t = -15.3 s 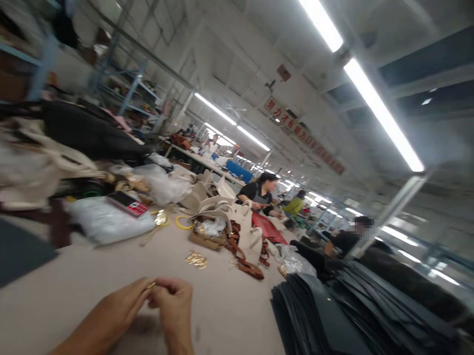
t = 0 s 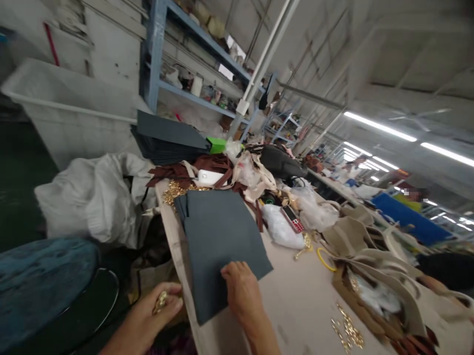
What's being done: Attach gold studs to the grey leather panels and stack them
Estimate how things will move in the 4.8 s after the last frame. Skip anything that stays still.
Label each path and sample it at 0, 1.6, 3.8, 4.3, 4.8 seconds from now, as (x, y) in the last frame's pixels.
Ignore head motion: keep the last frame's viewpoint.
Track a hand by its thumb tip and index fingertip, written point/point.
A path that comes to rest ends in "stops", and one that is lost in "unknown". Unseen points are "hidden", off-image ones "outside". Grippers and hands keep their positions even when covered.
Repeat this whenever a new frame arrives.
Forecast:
grey leather panel: (222, 247) outside (293, 340) outside outside

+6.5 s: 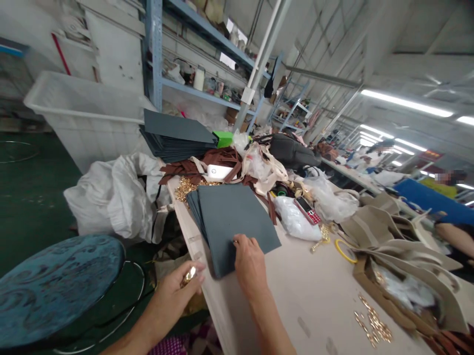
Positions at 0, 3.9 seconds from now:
grey leather panel: (236, 223) (312, 350)
handful of gold studs: (189, 275) outside
left hand: (202, 274)/(203, 272) outside/(281, 343)
right hand: (240, 244)/(233, 241) (365, 341)/(358, 345)

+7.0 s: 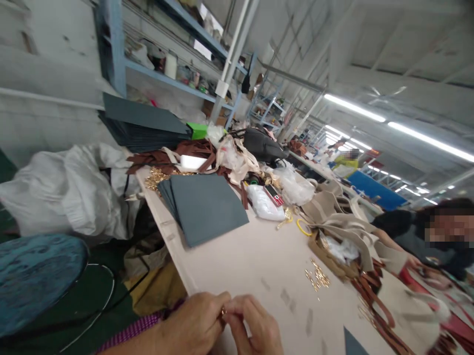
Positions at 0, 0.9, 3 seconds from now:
grey leather panel: (207, 205) (200, 254) hidden
handful of gold studs: (223, 312) (151, 267) hidden
left hand: (225, 315)/(229, 329) (176, 257)/(182, 257) unknown
right hand: (229, 313)/(223, 319) (215, 270)/(207, 275) (325, 298)/(317, 294)

